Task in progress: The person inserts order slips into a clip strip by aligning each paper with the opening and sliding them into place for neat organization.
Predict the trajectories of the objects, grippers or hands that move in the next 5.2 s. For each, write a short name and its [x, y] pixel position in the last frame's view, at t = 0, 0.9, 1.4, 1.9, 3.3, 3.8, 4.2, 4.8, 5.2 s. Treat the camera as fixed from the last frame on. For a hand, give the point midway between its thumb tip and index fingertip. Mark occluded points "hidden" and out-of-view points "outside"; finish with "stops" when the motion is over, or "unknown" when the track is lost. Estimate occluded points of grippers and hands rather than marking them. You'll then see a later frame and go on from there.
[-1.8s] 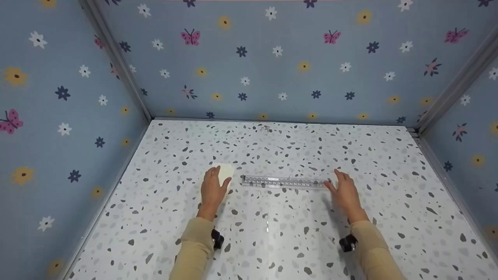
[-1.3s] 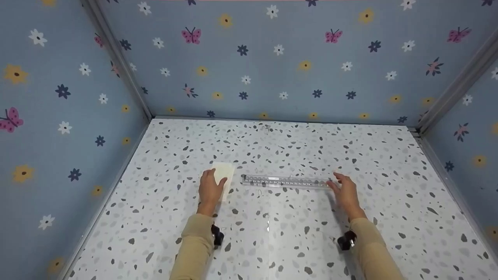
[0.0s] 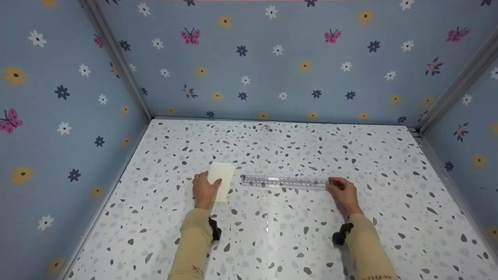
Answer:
cream paper order slip: [219, 182] [219, 182] [218, 182] [220, 182] [222, 183] [227, 187] [233, 191] [240, 197] [245, 200]
left hand: [208, 172] [210, 176] [209, 176] [208, 176] [209, 179] [214, 184] [219, 188] [227, 193] [232, 196]

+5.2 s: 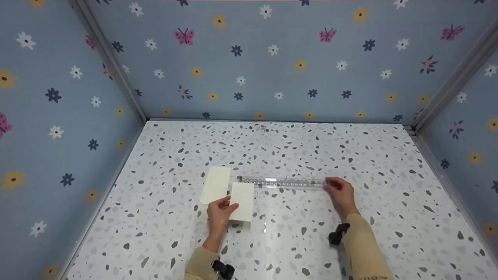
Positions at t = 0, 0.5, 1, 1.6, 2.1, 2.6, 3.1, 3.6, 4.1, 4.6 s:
cream paper order slip: [242, 201] [245, 202] [247, 201] [248, 201] [250, 201] [251, 201] [253, 201] [256, 201] stops
left hand: [228, 197] [232, 197] [234, 196] [235, 194] [237, 193] [239, 193] [241, 193] [244, 194] stops

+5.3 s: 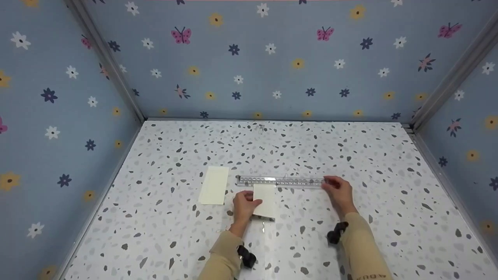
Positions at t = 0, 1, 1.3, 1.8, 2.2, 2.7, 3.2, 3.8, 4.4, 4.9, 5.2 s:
cream paper order slip: [264, 201] [272, 201] [274, 200] [278, 201] [281, 201] [284, 201] [288, 202] [292, 201] [293, 202] stops
left hand: [252, 193] [260, 193] [262, 193] [266, 193] [269, 194] [272, 194] [276, 194] [279, 194] [281, 194] stops

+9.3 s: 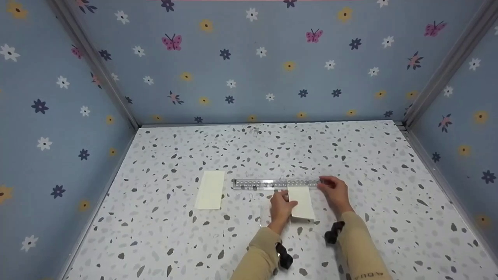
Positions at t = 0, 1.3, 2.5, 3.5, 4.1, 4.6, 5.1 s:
cream paper order slip: [300, 202] [306, 202] [312, 202] stops
left hand: [286, 192] [292, 192] [299, 192] [302, 192] [297, 191] [286, 189] [265, 183]

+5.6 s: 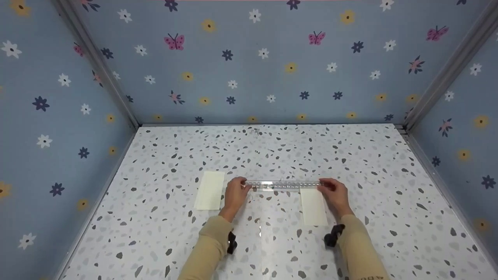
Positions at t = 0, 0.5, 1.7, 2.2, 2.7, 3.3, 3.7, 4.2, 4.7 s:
left hand: [243, 179] [220, 176] [202, 181] stops

